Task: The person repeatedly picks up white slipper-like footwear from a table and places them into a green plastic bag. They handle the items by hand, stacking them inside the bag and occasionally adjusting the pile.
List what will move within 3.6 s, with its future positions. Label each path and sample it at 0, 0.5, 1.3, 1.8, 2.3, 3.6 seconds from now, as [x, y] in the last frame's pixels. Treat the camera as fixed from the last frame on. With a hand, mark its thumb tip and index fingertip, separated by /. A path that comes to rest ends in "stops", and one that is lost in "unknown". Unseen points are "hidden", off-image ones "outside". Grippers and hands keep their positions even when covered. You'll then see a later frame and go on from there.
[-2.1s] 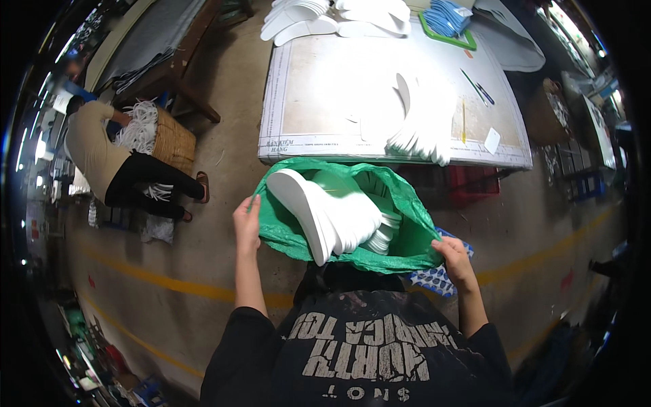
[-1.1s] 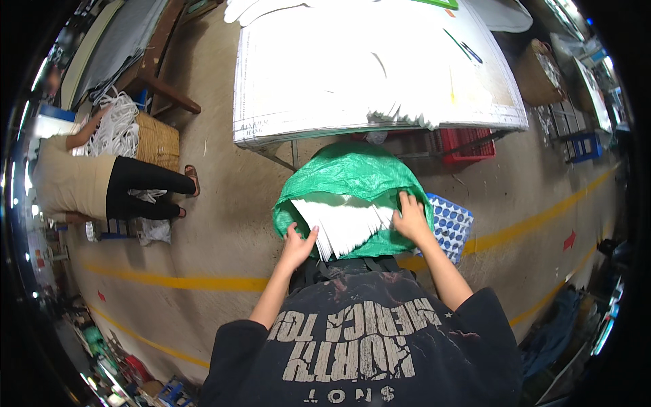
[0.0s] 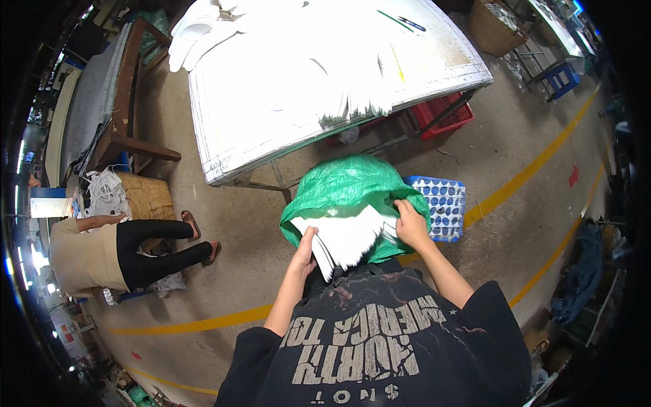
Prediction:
green plastic bag: [353, 207] [349, 199] [368, 202] [358, 207] [357, 206] [339, 183]
bundle of white insoles: [344, 239] [355, 225] [379, 224] [375, 219] [378, 209] [368, 180]
bundle of white insoles: [348, 79] [348, 79] [348, 79] [348, 79] [348, 79] [343, 67]
left hand: [315, 226]/[327, 227] [352, 226]/[334, 228] [359, 226]/[359, 222] [346, 205]/[353, 204] [346, 237]/[342, 211] [283, 229]/[280, 226]
right hand: [400, 217]/[397, 207] [388, 203]/[387, 202] [411, 183]/[409, 179] [410, 191]/[408, 191] [403, 179]/[405, 162] [317, 96]/[307, 60]

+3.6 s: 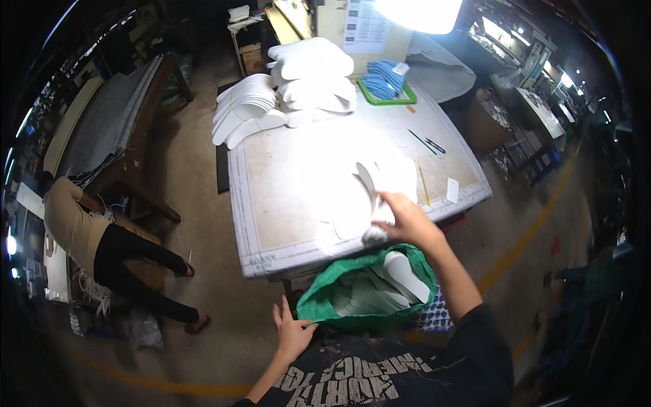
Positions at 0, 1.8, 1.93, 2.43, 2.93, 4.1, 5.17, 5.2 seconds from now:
green plastic bag: [366, 288] [377, 304] [374, 309] [383, 303] [391, 305] [389, 309] stops
bundle of white insoles: [389, 191] [385, 318] [400, 319] [371, 304] [392, 298] [393, 316] stops
bundle of white insoles: [311, 59] hidden hidden hidden hidden [313, 70] [367, 114] [375, 122]
left hand: [316, 325]/[312, 323] [347, 342]/[331, 321] [346, 338]/[321, 318] [351, 332]/[331, 300] [355, 339]/[343, 303] [305, 117]/[298, 93] [305, 94]/[308, 70] [318, 102]/[321, 77]
right hand: [375, 222]/[373, 190] [422, 331]/[404, 310] [434, 333]/[417, 312] [363, 329]/[364, 307] [361, 309]/[353, 301] [378, 357]/[378, 359] [383, 357]/[388, 354] [385, 357]/[390, 353]

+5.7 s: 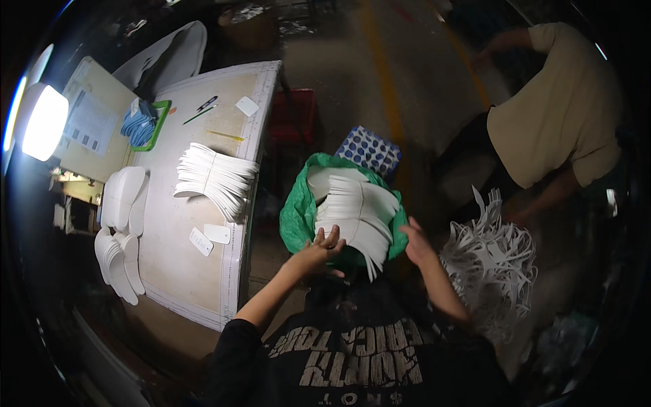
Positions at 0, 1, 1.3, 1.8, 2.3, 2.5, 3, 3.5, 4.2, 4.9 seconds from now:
green plastic bag: [341, 212] [341, 213] [341, 204] [331, 226] [348, 216] [344, 222] [335, 220] [332, 225] [347, 218] [336, 222]
bundle of white insoles: [358, 216] [343, 204] [331, 209] [339, 224] [369, 220] [369, 215] [358, 205] [362, 214] stops
left hand: [340, 275]/[343, 245] [380, 239]/[377, 205] [367, 229]/[367, 203] [364, 216]/[359, 199] [378, 247]/[356, 213] [327, 282]/[321, 266] [300, 283]/[303, 278] [290, 275]/[287, 269] [133, 280]/[106, 271] [107, 282]/[93, 271]
right hand: [402, 226]/[400, 217] [399, 230]/[397, 233] [385, 243]/[391, 251] [373, 223]/[383, 226] [378, 211]/[377, 210] [373, 238]/[369, 214] [342, 243]/[340, 230] [394, 172]/[399, 180] [414, 201]/[411, 200] [401, 192]/[397, 192]

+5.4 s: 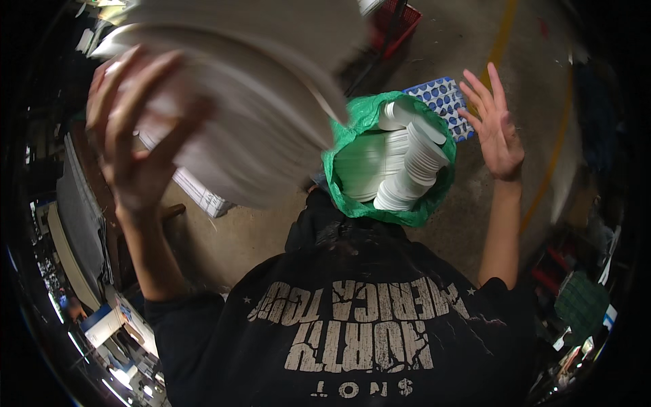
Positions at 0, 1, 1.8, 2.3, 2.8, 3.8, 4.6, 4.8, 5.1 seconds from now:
green plastic bag: [389, 158] [386, 157] [383, 152] [368, 150] [371, 150] [376, 150] [368, 143] [370, 153] [380, 150]
bundle of white insoles: [239, 107] [382, 163] [391, 159] [380, 157] [365, 160] [376, 156] [371, 127] [376, 155] [377, 156]
left hand: [205, 111]/[211, 92] [324, 156]/[330, 145] [348, 120]/[347, 106] [334, 121]/[337, 120] [342, 112]/[337, 67] [328, 177]/[320, 169] [324, 173]/[334, 181] [320, 182]/[317, 189] [336, 145]/[318, 134]
right hand: [511, 113]/[489, 67] [405, 181]/[429, 148] [424, 173]/[450, 141] [401, 152]/[412, 126] [383, 150]/[393, 113] [356, 163]/[341, 146] [344, 177]/[340, 172] [420, 128]/[418, 116] [441, 149]/[448, 150]

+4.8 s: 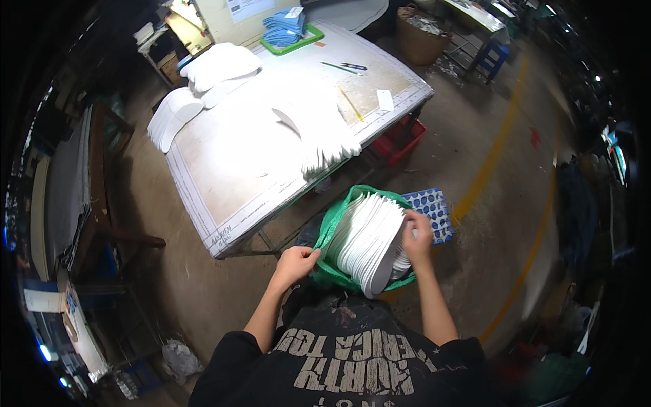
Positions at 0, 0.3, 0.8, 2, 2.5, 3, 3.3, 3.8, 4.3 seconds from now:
green plastic bag: [364, 239] [370, 241] [357, 261] [216, 307] [210, 292] [232, 288] [236, 284] [220, 283] [218, 288]
bundle of white insoles: [368, 242] [368, 243] [368, 243] [368, 243] [368, 243] [229, 300] [268, 303] [267, 302] [218, 299]
left hand: [319, 255]/[313, 261] [338, 227]/[325, 216] [305, 252]/[306, 252] [188, 323]/[202, 336] [180, 298]/[186, 307] [217, 318]/[217, 322] [235, 292]/[235, 292] [213, 290]/[218, 297] [170, 283]/[179, 289]
right hand: [408, 225]/[408, 214] [421, 247]/[427, 249] [414, 271]/[413, 271] [251, 278]/[252, 281] [248, 269]/[255, 270] [216, 312]/[208, 300] [250, 319]/[244, 310] [238, 309]/[243, 308] [258, 308]/[289, 303]

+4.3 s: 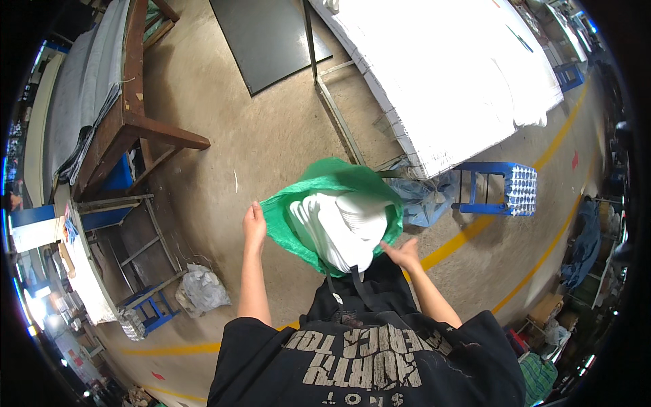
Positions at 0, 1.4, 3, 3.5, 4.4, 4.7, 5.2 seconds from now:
green plastic bag: [334, 214] [345, 209] [321, 174] [328, 160] [323, 153] [312, 161] [309, 166]
bundle of white insoles: [331, 229] [325, 223] [320, 196] [320, 196] hidden hidden hidden
bundle of white insoles: outside outside outside outside [305, 137] [302, 155] [289, 195]
left hand: [254, 202]/[264, 210] [364, 253]/[359, 230] [266, 168]/[266, 189] [292, 156]/[291, 174] [269, 140]/[269, 156] [264, 161]/[262, 178] [274, 185]/[280, 176]
right hand: [380, 244]/[413, 240] [400, 226]/[393, 233] [304, 179]/[289, 164] [316, 5]/outside [302, 200]/[304, 194] [314, 125]/[320, 113] [284, 173]/[290, 147]

